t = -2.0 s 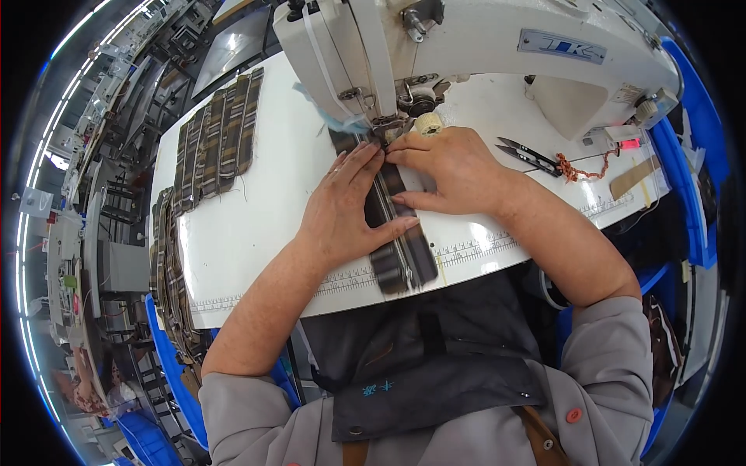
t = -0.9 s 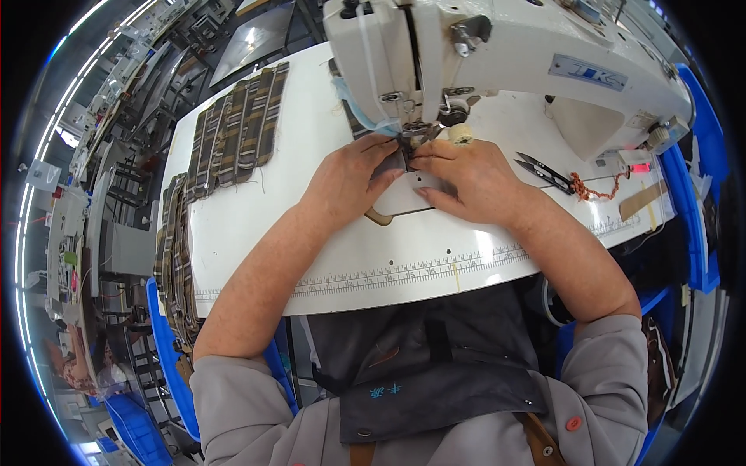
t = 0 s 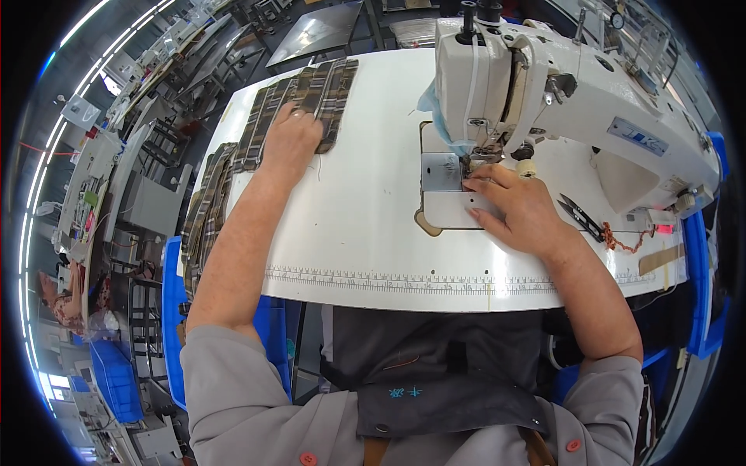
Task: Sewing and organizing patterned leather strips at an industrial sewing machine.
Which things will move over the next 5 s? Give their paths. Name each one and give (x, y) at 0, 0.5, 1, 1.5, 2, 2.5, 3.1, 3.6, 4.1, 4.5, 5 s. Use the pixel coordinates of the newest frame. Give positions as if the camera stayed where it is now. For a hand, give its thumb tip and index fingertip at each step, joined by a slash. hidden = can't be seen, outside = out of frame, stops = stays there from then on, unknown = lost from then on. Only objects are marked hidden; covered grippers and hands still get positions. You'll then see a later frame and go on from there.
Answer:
brown plaid zipper strip: hidden (208, 212) (201, 180) (420, 262) (458, 274) (444, 270) (447, 268) (447, 262) (449, 245) (443, 208) (442, 168)
left hand: (309, 135)/(314, 129) (209, 192)/(195, 193) (202, 183)/(192, 187) (412, 258)/(386, 169) (463, 240)/(458, 187) (452, 218)/(446, 176) (449, 207)/(452, 178) (449, 213)/(452, 175) (452, 248)/(457, 187) (451, 246)/(459, 187) (451, 231)/(454, 187)

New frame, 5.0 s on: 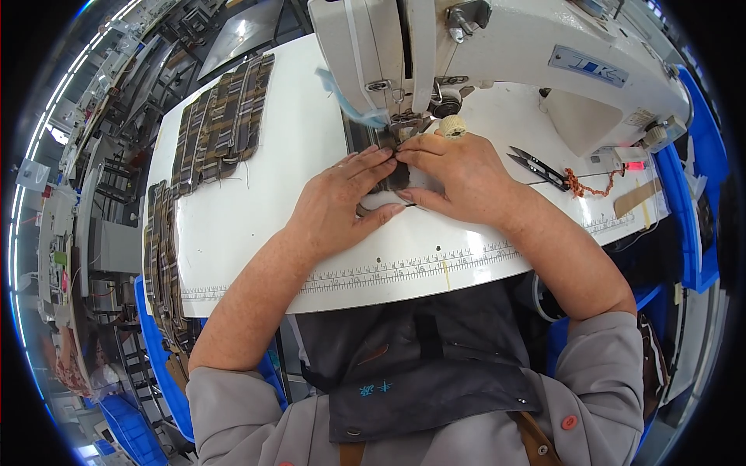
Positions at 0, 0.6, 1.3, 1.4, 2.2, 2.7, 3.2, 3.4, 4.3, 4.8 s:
brown plaid zipper strip: (372, 146) (349, 110) (295, 167) (290, 188) (393, 247) (396, 246) (392, 238) (393, 240) (394, 234) (385, 196)
left hand: (396, 211)/(389, 162) (386, 180)/(380, 137) (297, 231)/(289, 205) (267, 253)/(272, 223) (398, 261)/(386, 188) (396, 270)/(395, 157) (396, 260)/(390, 150) (395, 262)/(391, 155) (399, 246)/(389, 157) (399, 232)/(390, 157)
right hand: (410, 195)/(407, 160) (414, 189)/(410, 163) (410, 189)/(405, 167) (410, 189)/(405, 166) (416, 201)/(405, 175) (415, 197)/(411, 168) (414, 191)/(412, 161) stops

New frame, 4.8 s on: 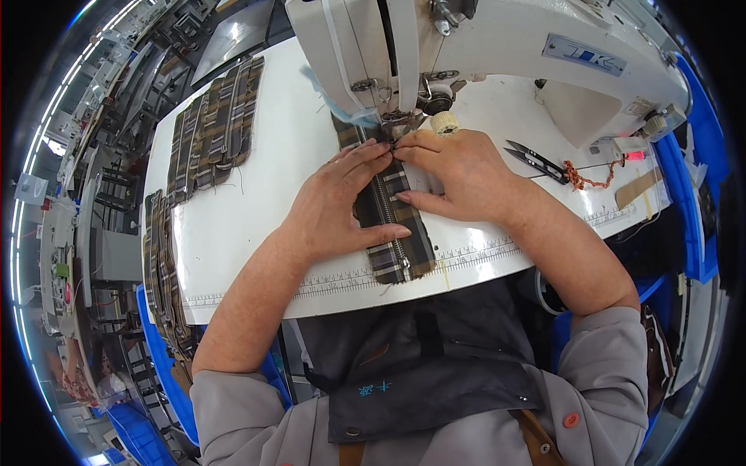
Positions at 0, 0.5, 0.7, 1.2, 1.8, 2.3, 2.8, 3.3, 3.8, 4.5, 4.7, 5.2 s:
brown plaid zipper strip: (381, 196) (369, 153) (361, 137) (327, 95) (320, 82) (223, 124) stops
brown plaid zipper strip: hidden hidden hidden hidden hidden (153, 275) (158, 252) (173, 237) (383, 256) (392, 249) (391, 246) (393, 241)
left hand: (397, 232)/(384, 156) (388, 201)/(385, 161) (387, 191)/(382, 156) (374, 156)/(372, 129) (307, 135)/(311, 129) (211, 172)/(208, 142) (171, 222)/(146, 222) (193, 200)/(166, 161) (388, 230)/(368, 178) (394, 214)/(382, 152) unknown
right hand: (410, 195)/(409, 158) (411, 195)/(408, 158) (411, 193)/(408, 158) (413, 189)/(408, 157) (417, 186)/(406, 152) (418, 186)/(405, 154) (422, 179)/(407, 148) (419, 184)/(408, 154) (412, 205)/(402, 175) (411, 193)/(410, 165) stops

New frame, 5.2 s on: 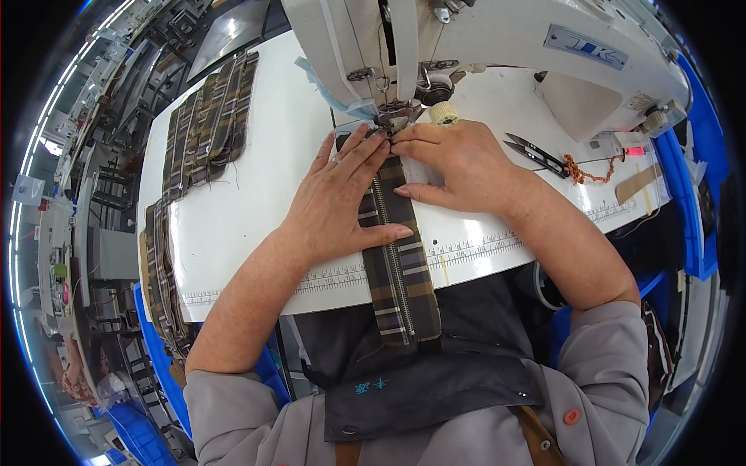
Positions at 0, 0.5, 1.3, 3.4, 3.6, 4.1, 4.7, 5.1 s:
brown plaid zipper strip: (389, 235) (380, 202) (356, 131) (383, 243) (394, 244) (392, 240) (388, 206) (370, 171)
left hand: (399, 228)/(381, 146) (398, 230)/(381, 150) (383, 191)/(377, 147) (387, 224)/(373, 155) (399, 228)/(380, 155) (397, 223)/(379, 148) (400, 224)/(381, 149) (396, 213)/(381, 159)

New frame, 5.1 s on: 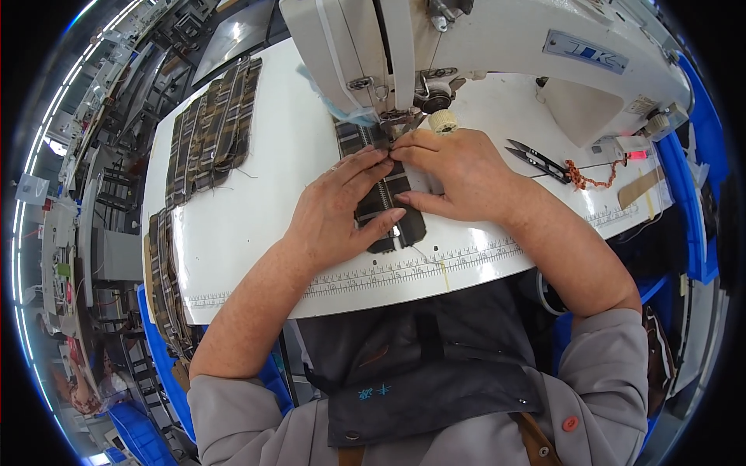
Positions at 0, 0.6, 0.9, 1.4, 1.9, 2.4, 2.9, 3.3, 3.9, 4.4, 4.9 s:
brown plaid zipper strip: (373, 177) (356, 126) (325, 98) (311, 73) (222, 124) stops
tan zipper strip: hidden hidden hidden hidden hidden hidden (160, 265) (148, 247) hidden hidden hidden
brown plaid zipper strip: hidden hidden hidden hidden (171, 265) (168, 250) (172, 265) (172, 265) (167, 255) (151, 229) (164, 243)
left hand: (399, 219)/(384, 165) (376, 167)/(377, 145) (364, 149)/(360, 132) (310, 131)/(315, 124) (155, 224)/(143, 217) (171, 229)/(159, 234) (163, 268)/(155, 270) (150, 254)/(143, 258) (164, 233)/(150, 231) (153, 231)/(141, 233) (160, 236)/(153, 235)
right hand: (410, 196)/(406, 159) (410, 192)/(407, 160) (409, 190)/(404, 159) (417, 185)/(404, 153) (420, 182)/(404, 151) (422, 177)/(406, 148) (424, 177)/(405, 148) (423, 176)/(402, 148) (425, 177)/(406, 148) (421, 177)/(405, 147) (413, 187)/(401, 157)

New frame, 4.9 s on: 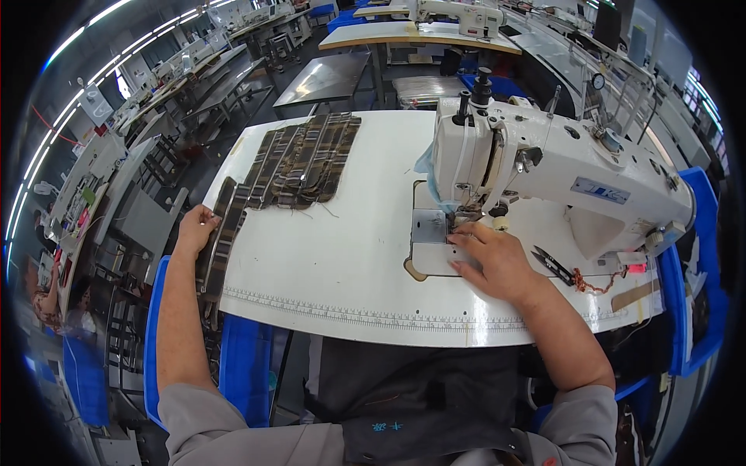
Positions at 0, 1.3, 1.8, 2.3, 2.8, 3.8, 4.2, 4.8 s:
brown plaid zipper strip: (212, 231) (420, 308) (426, 311) (425, 309) (427, 291) (427, 221) (421, 199) (382, 209)
left hand: (213, 223)/(206, 218) (431, 282)/(437, 238) (438, 285)/(442, 230) (444, 284)/(440, 231) (439, 287)/(441, 226) (437, 260)/(438, 233) (436, 247)/(435, 220) (397, 240)/(398, 214)

